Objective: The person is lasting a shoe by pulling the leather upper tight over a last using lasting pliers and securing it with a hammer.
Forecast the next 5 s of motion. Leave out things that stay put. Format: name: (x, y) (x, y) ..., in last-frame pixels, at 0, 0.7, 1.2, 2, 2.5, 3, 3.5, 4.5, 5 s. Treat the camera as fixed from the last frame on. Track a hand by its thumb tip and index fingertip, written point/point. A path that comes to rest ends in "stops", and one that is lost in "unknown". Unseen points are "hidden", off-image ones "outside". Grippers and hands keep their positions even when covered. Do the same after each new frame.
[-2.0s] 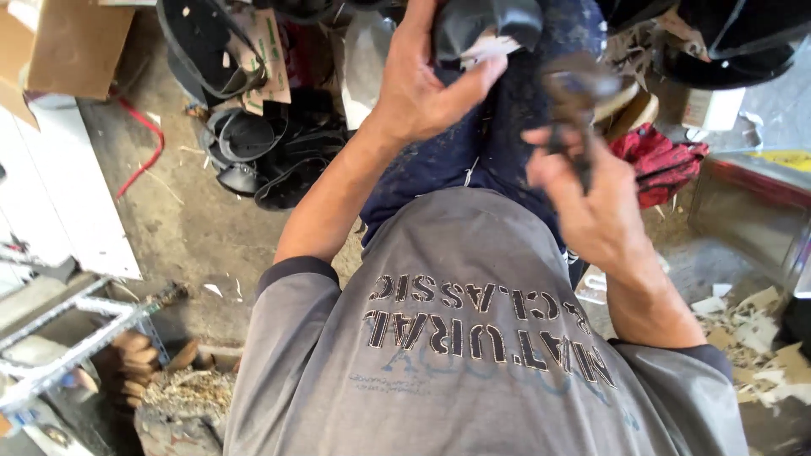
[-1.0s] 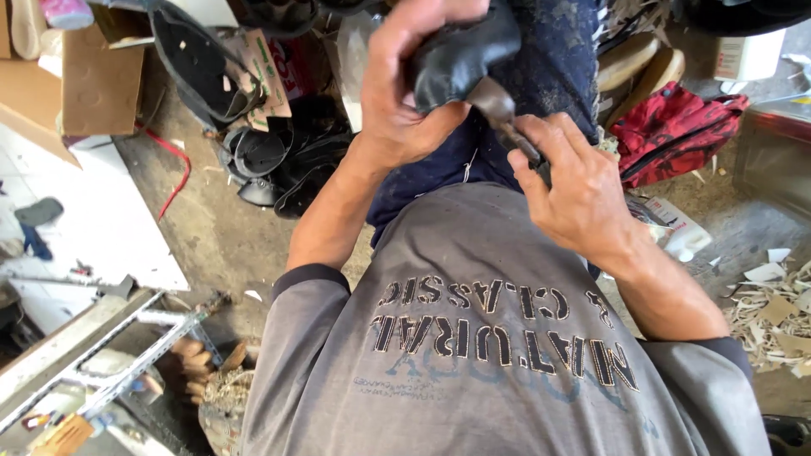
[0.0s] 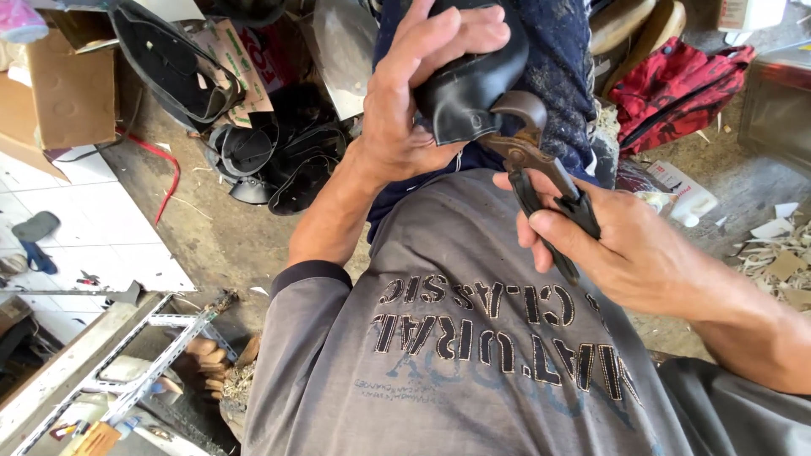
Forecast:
black leather shoe on a last: (471, 73) (458, 41) (458, 48) (456, 43) (459, 50) (417, 19) (423, 21) (411, 55) (382, 30)
black-handled lasting pliers: (527, 157) (502, 147) (510, 161) (506, 154) (507, 163) (478, 122) (480, 137) (458, 153) (448, 141)
left hand: (500, 123)/(448, 24) (479, 99)/(466, 63) (456, 152)/(477, 80) (473, 123)/(471, 74) (477, 146)/(478, 83) (442, 81)/outside (457, 94)/outside (400, 103)/(408, 48) (343, 51)/outside
right hand: (538, 214)/(496, 186) (512, 209)/(474, 201) (514, 215)/(484, 239) (517, 212)/(479, 176) (520, 217)/(493, 213) (475, 160)/(476, 156) (479, 182)/(487, 226) (467, 166)/(464, 135) (453, 163)/(457, 135)

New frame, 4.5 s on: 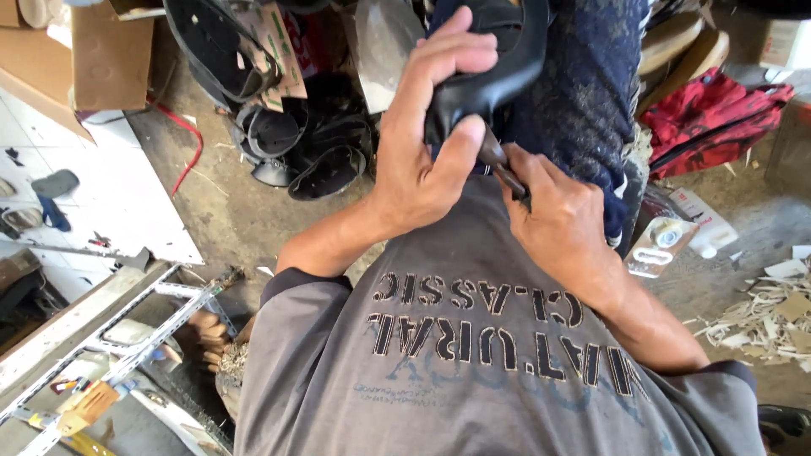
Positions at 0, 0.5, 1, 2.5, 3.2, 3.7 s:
black leather shoe on a last: (488, 70) (461, 42) (471, 44) (486, 79) (462, 50) (478, 67)
black-handled lasting pliers: (501, 165) (492, 158) (505, 117) (522, 147) (486, 107) (513, 131)
left hand: (470, 114)/(486, 62) (422, 59)/(424, 0) (426, 74)/(442, 20) (472, 106)/(482, 58) (417, 71)/(424, 25) (453, 98)/(457, 46)
right hand: (508, 178)/(510, 148) (497, 174)/(502, 147) (506, 133)/(480, 89) (547, 163)/(561, 141) (497, 126)/(502, 142) (569, 152)/(535, 108)

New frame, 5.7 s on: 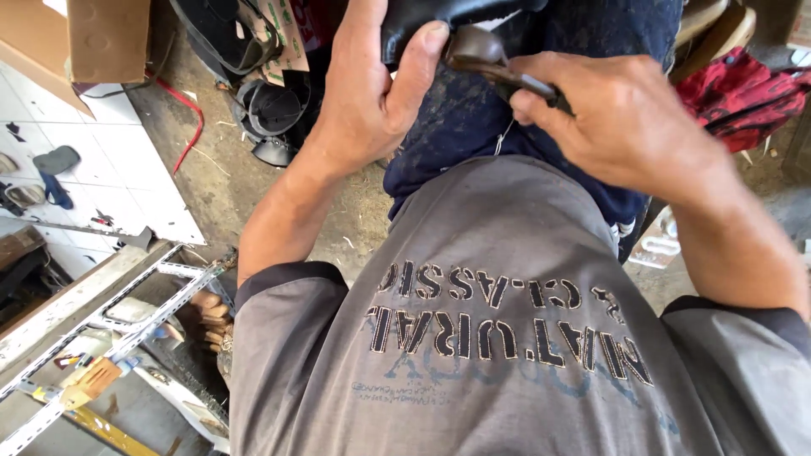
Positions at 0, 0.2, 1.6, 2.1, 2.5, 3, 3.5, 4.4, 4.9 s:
black leather shoe on a last: hidden (450, 19) (494, 15) (511, 13) (482, 20) (467, 26) (501, 73) (502, 83) (514, 74)
black-handled lasting pliers: (502, 72) (488, 80) (567, 179) stops
rusty hammer with wooden handle: hidden hidden (797, 33) (773, 51) (715, 25) (712, 12) (589, 65) (558, 84) (612, 109)
right hand: (519, 98)/(513, 72) (501, 96)/(510, 71) outside (672, 82)/(678, 83) (658, 66)/(655, 44) (641, 58)/(665, 84) (581, 89)/(580, 69) (553, 103)/(568, 79) (600, 108)/(641, 91)

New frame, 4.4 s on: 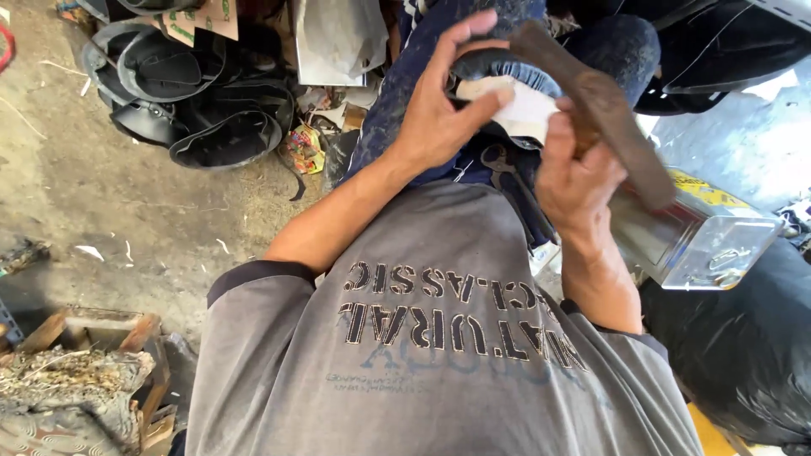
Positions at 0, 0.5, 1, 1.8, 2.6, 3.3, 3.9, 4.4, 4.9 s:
black leather shoe on a last: (507, 96) (520, 91) (499, 83) (478, 65) (553, 96) (558, 92) (590, 95) (557, 20) (556, 26)
black-handled lasting pliers: (511, 185) (511, 185) (511, 185) (511, 185) (511, 185) (511, 185) (511, 185) (511, 185) (542, 177)
rusty hammer with wooden handle: (596, 104) (623, 134) (549, 96) (519, 78) (750, 180) (743, 205) outside outside hidden
left hand: (503, 88)/(490, 19) (506, 82)/(499, 33) (499, 74)/(490, 29) (493, 67)/(480, 22) (543, 140)/(571, 20) (539, 137)/(566, 15) (571, 132)/(593, 65) (533, 61)/outside (544, 33)/outside
right hand: (556, 122)/(556, 107) (586, 135)/(608, 130) (543, 108)/(560, 112) (517, 85)/(533, 82) (641, 181)/(620, 174) (596, 179)/(597, 162) unknown

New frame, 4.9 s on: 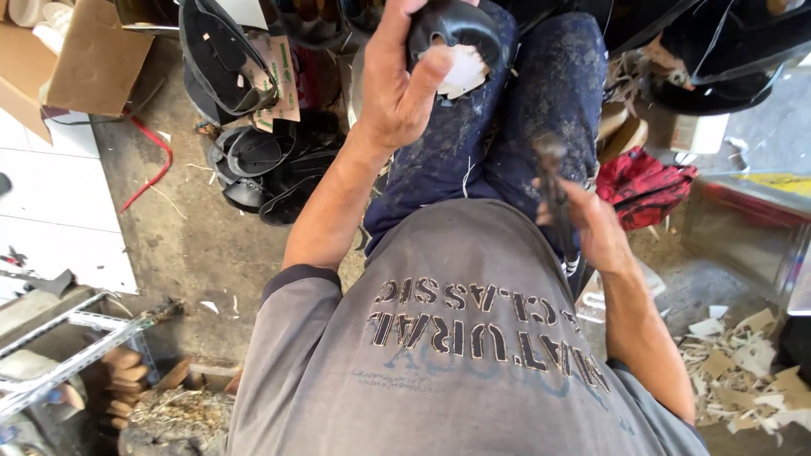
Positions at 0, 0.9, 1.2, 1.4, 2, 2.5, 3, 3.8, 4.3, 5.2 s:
black leather shoe on a last: (459, 48) (468, 68) (483, 81) (476, 81) (485, 86) (467, 72) (491, 83) (458, 76) (458, 76) (490, 88)
black-handled lasting pliers: (554, 190) (511, 122) (522, 141) (514, 144) (514, 150) (502, 142) (520, 162) (499, 155) (496, 150) (517, 170)
left hand: (438, 54)/(452, 3) (485, 94)/(476, 26) (496, 114)/(492, 48) (484, 115)/(483, 46) (494, 102)/(494, 78) (480, 110)/(448, 32) (496, 120)/(501, 89) (467, 121)/(458, 47) (481, 115)/(453, 55) (502, 132)/(487, 66)
right hand: (567, 188)/(537, 186) (520, 169)/(507, 187) (539, 196)/(508, 214) (524, 190)/(522, 173) (524, 214)/(493, 176) (505, 181)/(514, 147) (525, 215)/(500, 181) (501, 195)/(505, 179) (501, 186)/(495, 190) (521, 212)/(506, 200)

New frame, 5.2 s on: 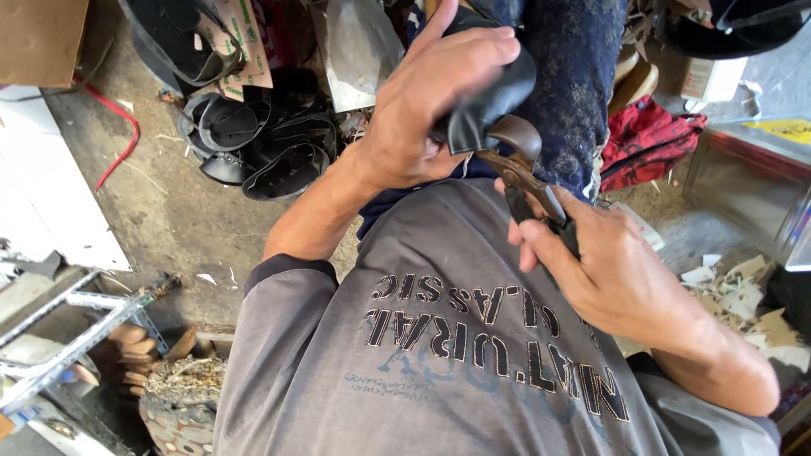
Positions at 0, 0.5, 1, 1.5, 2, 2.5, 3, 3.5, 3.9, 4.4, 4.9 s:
black leather shoe on a last: (492, 89) (443, 53) (441, 48) (443, 66) (423, 76) (394, 44) (399, 47) (419, 42) (432, 47) (450, 48) hidden
black-handled lasting pliers: (521, 175) (489, 135) (486, 127) (486, 147) (471, 155) (463, 127) (472, 89) (488, 94) (497, 104) (509, 110) (496, 113)
left hand: (505, 138)/(488, 65) (458, 94)/(443, 8) (468, 76)/outside (455, 134)/(449, 30) (411, 121)/(425, 52) (363, 52)/(357, 73) (366, 72)/(397, 10) (394, 60)/outside (403, 66)/(424, 10) (428, 72)/(435, 23) unknown
right hand: (525, 225)/(508, 205) (485, 176)/(484, 142) (486, 160)/(495, 127) (493, 168)/(492, 145) (481, 166)/(476, 145) (472, 154)/(471, 138) (492, 117)/(497, 126) (513, 110)/(507, 83) (534, 128)/(513, 89) (542, 102)/(539, 102) (532, 136)/(529, 98)

